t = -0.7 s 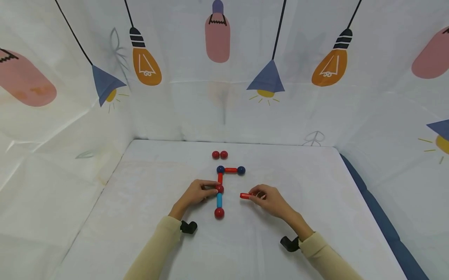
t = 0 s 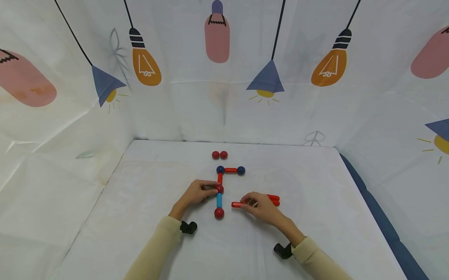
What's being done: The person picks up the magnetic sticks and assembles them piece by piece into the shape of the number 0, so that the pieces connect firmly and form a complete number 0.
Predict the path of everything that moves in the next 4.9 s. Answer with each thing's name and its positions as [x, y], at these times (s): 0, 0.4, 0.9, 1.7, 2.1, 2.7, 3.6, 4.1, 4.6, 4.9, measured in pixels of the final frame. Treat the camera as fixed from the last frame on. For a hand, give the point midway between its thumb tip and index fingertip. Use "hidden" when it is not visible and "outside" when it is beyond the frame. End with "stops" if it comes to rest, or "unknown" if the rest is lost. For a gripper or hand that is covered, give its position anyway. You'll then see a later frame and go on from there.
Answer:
red magnetic stick: [239, 205] [235, 208] [231, 213] [230, 213] [231, 213] [231, 213] [233, 207] stops
left hand: [218, 191] [218, 190] [218, 190] [214, 200] [217, 212] [220, 214] [220, 212] [222, 208] stops
right hand: [241, 208] [238, 211] [234, 215] [233, 215] [233, 215] [233, 215] [233, 177] [228, 157] [226, 151] [225, 153]

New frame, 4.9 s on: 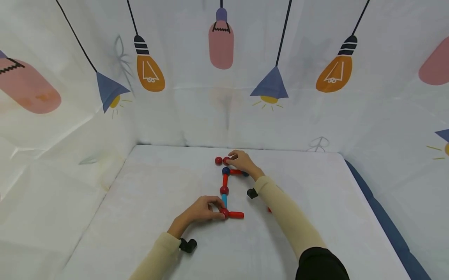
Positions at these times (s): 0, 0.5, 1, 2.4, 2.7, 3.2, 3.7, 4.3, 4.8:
red magnetic ball: [227, 161] [227, 161] [228, 160] [237, 186] [240, 194] [243, 204] [247, 210] [249, 213] [249, 213]
right hand: [228, 159] [227, 160] [228, 160] [239, 187] [241, 196] [244, 205] [249, 212] [252, 216] [251, 216]

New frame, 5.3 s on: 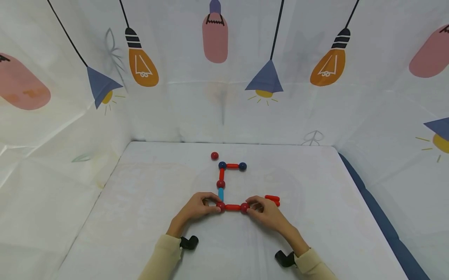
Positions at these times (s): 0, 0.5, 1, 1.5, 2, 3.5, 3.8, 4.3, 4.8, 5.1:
red magnetic stick: [272, 198] [272, 198] [272, 198] [271, 198] [270, 197] [258, 191] [254, 190] [251, 190] [248, 189] [247, 192]
right hand: [248, 209] [262, 198] [270, 197] [272, 198] [270, 198] [257, 191] [253, 189] [250, 189] stops

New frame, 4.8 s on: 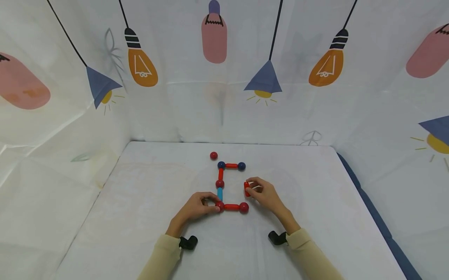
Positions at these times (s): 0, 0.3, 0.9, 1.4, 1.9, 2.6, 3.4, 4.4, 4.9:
left hand: [220, 208] [220, 208] [220, 208] [220, 208] [220, 208] [215, 192] [209, 166] [209, 156] [214, 156]
right hand: [247, 188] [246, 189] [244, 192] [245, 195] [244, 209] stops

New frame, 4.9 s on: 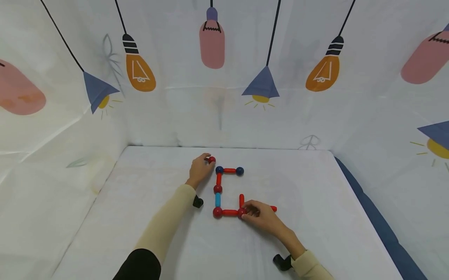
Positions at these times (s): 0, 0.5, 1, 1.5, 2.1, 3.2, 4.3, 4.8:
red magnetic ball: [212, 160] [210, 163] [213, 163] [219, 168] [221, 170] [234, 183] [239, 188] [240, 188]
left hand: [212, 160] [210, 164] [213, 163] [219, 168] [222, 170] [235, 183] [241, 190] [242, 190]

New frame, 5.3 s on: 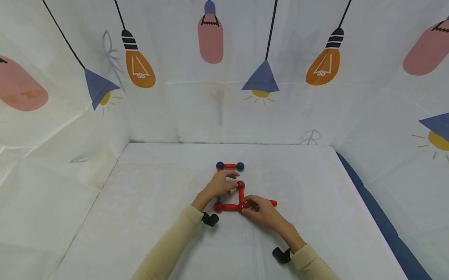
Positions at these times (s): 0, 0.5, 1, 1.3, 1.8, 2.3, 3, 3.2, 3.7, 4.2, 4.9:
red magnetic stick: [273, 203] [273, 203] [273, 203] [273, 203] [268, 203] [267, 201] [265, 196] [264, 194] [260, 187] [255, 175] [250, 169]
left hand: [239, 182] [222, 180] [219, 184] stops
right hand: [242, 210] [243, 210] [246, 209] [254, 202] [266, 204] [268, 205] [262, 199] [261, 196] [259, 185] [256, 172] [252, 166]

